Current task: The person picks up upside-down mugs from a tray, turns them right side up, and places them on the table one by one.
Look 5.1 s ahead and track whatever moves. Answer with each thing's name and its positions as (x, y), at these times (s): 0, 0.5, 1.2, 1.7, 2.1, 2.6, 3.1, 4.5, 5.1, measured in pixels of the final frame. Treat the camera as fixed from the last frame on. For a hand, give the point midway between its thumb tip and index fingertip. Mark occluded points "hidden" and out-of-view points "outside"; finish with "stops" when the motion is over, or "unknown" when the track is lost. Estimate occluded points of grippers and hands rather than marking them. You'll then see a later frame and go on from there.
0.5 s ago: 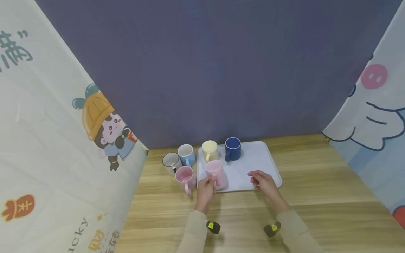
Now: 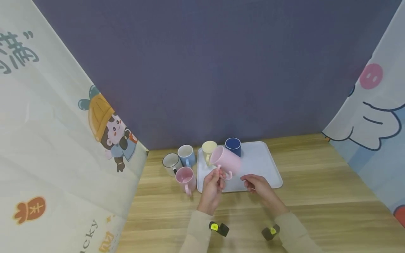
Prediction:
pink mug: (226, 161) (232, 164) (248, 162) (271, 155) (283, 153) (286, 153) (285, 147) stops
pale yellow mug: (209, 150) (209, 150) (209, 150) (209, 150) (209, 150) (209, 150) (210, 151) (213, 158) (215, 162)
left hand: (222, 173) (237, 183) (231, 182) (217, 172) (214, 167) (212, 164) (212, 162) (219, 168) (218, 171)
right hand: (245, 180) (241, 178) (253, 173) (275, 163) (287, 161) (289, 160) (289, 155) (291, 156) (278, 168)

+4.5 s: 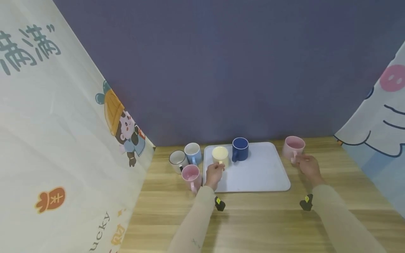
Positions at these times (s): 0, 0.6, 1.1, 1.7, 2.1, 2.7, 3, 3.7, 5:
pale yellow mug: (220, 157) (222, 161) (225, 165) (235, 158) (240, 157) (243, 159) (245, 159) (257, 160) (317, 171)
left hand: (225, 168) (225, 171) (223, 169) (227, 165) (230, 166) (235, 173) (243, 176) (248, 181) (240, 180)
right hand: (300, 159) (286, 171) (276, 177) (256, 179) (246, 176) (250, 176) (250, 176) (266, 175) (321, 181)

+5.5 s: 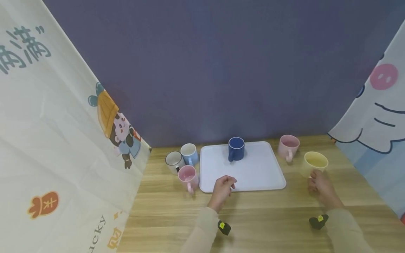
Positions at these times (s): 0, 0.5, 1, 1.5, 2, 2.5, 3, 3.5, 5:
dark blue mug: (236, 148) (236, 148) (236, 148) (237, 150) (237, 155) (236, 159) (238, 163) (245, 152) (244, 163)
left hand: (237, 182) (236, 175) (232, 158) (237, 159) (238, 165) (238, 167) (236, 168) (239, 161) (251, 177)

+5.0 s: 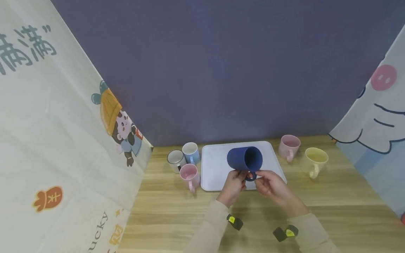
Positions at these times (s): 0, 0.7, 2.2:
dark blue mug: (244, 159) (251, 163) (300, 170)
left hand: (251, 176) (258, 185) (240, 191)
right hand: (258, 178) (264, 174) (309, 179)

